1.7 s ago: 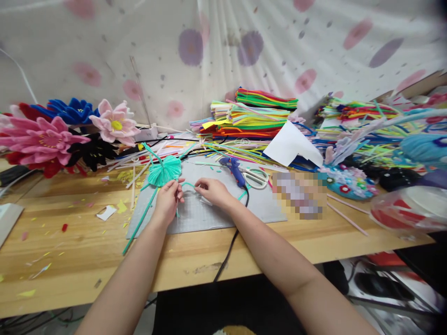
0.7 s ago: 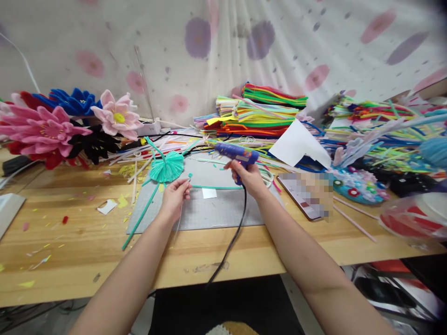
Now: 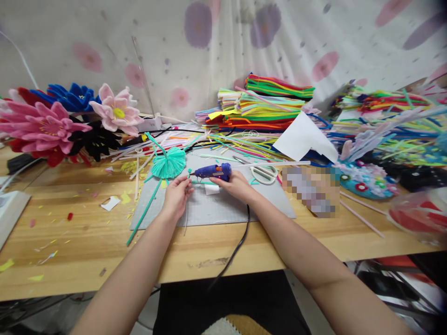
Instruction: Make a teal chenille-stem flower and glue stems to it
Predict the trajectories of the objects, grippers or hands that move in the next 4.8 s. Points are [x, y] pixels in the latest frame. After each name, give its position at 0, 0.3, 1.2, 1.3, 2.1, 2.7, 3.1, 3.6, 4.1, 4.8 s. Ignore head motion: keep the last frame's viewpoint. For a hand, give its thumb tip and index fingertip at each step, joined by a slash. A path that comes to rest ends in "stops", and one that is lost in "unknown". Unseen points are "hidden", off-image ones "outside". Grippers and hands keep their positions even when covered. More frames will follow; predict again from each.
blue hot glue gun: [215, 172] [215, 173] [216, 172] [215, 173] [234, 159] [234, 164] stops
thin wire with teal bud: [189, 181] [189, 180] [190, 180] [190, 180] [188, 178] [179, 182] [173, 178] [188, 177] stops
teal chenille stem: [208, 183] [208, 183] [208, 183] [208, 183] [208, 183] [208, 183] [224, 185] [201, 174] stops
left hand: [191, 180]/[188, 177] [191, 180]/[188, 178] [191, 180]/[188, 177] [191, 180]/[188, 177] [189, 179]/[186, 175] [179, 176]/[177, 172] [173, 173]/[170, 169] [190, 179]/[187, 175] [190, 174]/[187, 177] [193, 175]/[190, 176]
right hand: [210, 179]/[211, 180] [210, 180]/[210, 181] [210, 179]/[210, 178] [210, 180]/[210, 178] [227, 166]/[229, 170] [234, 185]/[244, 181] [192, 180]/[193, 180] [209, 174]/[205, 175] [205, 177]/[201, 176] [205, 176]/[202, 176]

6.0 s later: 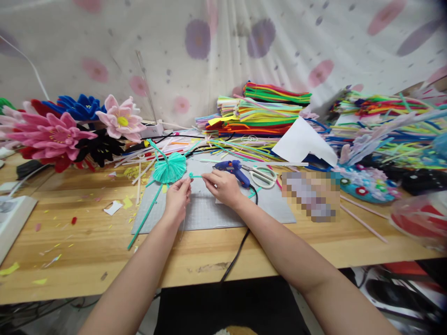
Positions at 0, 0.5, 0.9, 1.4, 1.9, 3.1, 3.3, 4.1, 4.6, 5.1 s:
thin wire with teal bud: [190, 180] [190, 178] [200, 186] [185, 178] [184, 183] [186, 184] [187, 183] [195, 188] [191, 182] [193, 189]
teal chenille stem: [199, 176] [200, 174] [201, 181] [195, 183] [192, 182] [192, 183] [194, 186] stops
left hand: [194, 177]/[193, 181] [195, 177]/[194, 181] [202, 189]/[198, 194] [187, 179]/[186, 183] [186, 183]/[184, 188] [189, 185]/[183, 189] [188, 184]/[185, 187] [194, 192]/[189, 194] [192, 184]/[189, 187] [193, 192]/[189, 193]
right hand: [205, 179]/[201, 178] [206, 175]/[202, 176] [202, 177]/[203, 182] [202, 188]/[201, 191] [195, 184]/[194, 187] [194, 185]/[192, 186] [198, 191]/[193, 193] [200, 185]/[195, 187] [198, 191]/[200, 194] [198, 184]/[201, 185]

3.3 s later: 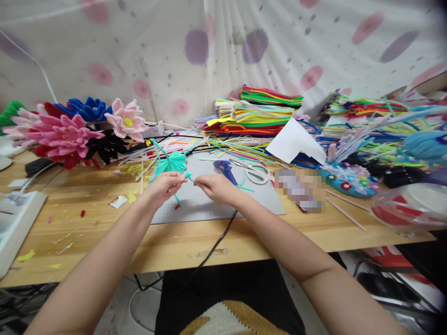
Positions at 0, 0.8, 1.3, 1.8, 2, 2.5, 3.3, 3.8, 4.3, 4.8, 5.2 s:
thin wire with teal bud: [187, 178] [194, 182] [191, 178] [192, 184] [194, 174] [195, 182] [194, 179] [201, 178] [201, 180] [193, 172] [191, 173]
teal chenille stem: [193, 181] [197, 180] [194, 180] [196, 181] [196, 177] [198, 179] [198, 182] [203, 177] [202, 178] [195, 174] [196, 178]
left hand: [188, 179]/[186, 182] [193, 186]/[189, 188] [191, 179]/[188, 182] [193, 187]/[189, 187] [193, 175]/[190, 178] [195, 184]/[191, 187] [196, 182]/[192, 184] [199, 181]/[195, 184] [200, 183]/[199, 188] [196, 173]/[192, 178] [188, 173]/[188, 178]
right hand: [197, 185]/[193, 188] [199, 181]/[194, 182] [197, 186]/[199, 188] [197, 179]/[199, 181] [197, 186]/[199, 188] [202, 176]/[202, 179] [201, 183]/[205, 186] [203, 178]/[202, 182] [202, 177]/[198, 179] [198, 180]/[202, 184] [198, 185]/[205, 192]

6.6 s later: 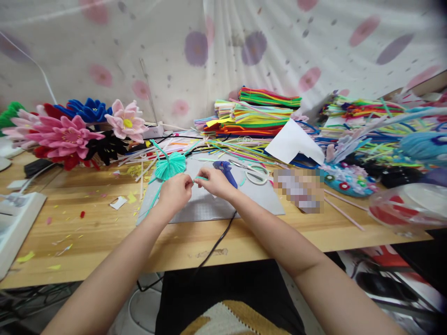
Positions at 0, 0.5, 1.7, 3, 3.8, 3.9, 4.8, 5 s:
teal chenille stem: [199, 179] [197, 177] [190, 176] [192, 175] stops
left hand: [191, 183]/[193, 186] [192, 181]/[192, 178] [186, 179]/[183, 180] [190, 182]/[190, 181] [197, 173]/[192, 176] [197, 174]/[192, 176] [194, 168]/[195, 180] [198, 175]/[193, 177]
right hand: [195, 180]/[198, 182] [201, 175]/[201, 179] [194, 179]/[193, 185] [194, 177]/[189, 175] [195, 178]/[193, 172] [195, 178]/[192, 173] [193, 173]/[196, 174] [193, 172]/[199, 172]

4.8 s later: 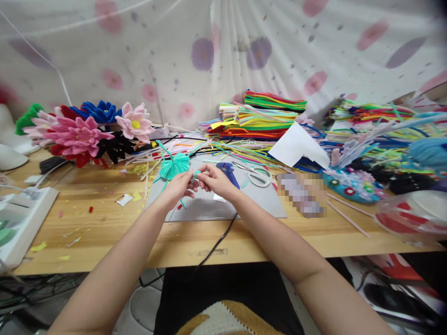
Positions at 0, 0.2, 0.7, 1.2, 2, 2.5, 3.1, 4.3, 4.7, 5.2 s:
left hand: [197, 169]/[198, 180] [201, 175]/[196, 177] [198, 178]/[196, 179] [196, 180]/[193, 183] [197, 172]/[196, 179] [197, 173]/[197, 180] [194, 168]/[197, 178] [191, 168]/[191, 173] [191, 168]/[191, 173] [192, 165]/[194, 165]
right hand: [196, 174]/[199, 174] [196, 172]/[202, 172] [194, 172]/[200, 171] [192, 177]/[194, 176] [194, 176]/[192, 174] [194, 177]/[192, 176] [192, 177]/[193, 176] [192, 174]/[194, 176] [194, 174]/[195, 175] [226, 176]/[235, 172]

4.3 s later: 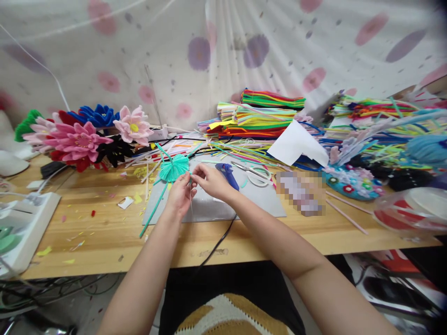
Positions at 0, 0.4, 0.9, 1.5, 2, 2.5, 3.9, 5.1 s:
blue hot glue gun: [227, 171] [227, 171] [227, 170] [236, 168] [229, 172] [228, 173] stops
thin wire with teal bud: [191, 184] [192, 184] [192, 173] [198, 178] stops
teal chenille stem: [191, 175] [192, 176] [192, 167] [198, 172] [202, 174] stops
left hand: [190, 171]/[190, 175] [190, 170]/[191, 175] [192, 167]/[193, 167] [196, 170]/[199, 172] [199, 172]/[201, 175] stops
right hand: [192, 177]/[194, 179] [194, 176]/[194, 177] [225, 177]/[234, 173] [230, 172]/[230, 179] [224, 178]/[227, 182] [223, 179]/[227, 184] [221, 179]/[223, 181] [221, 180]/[223, 182]

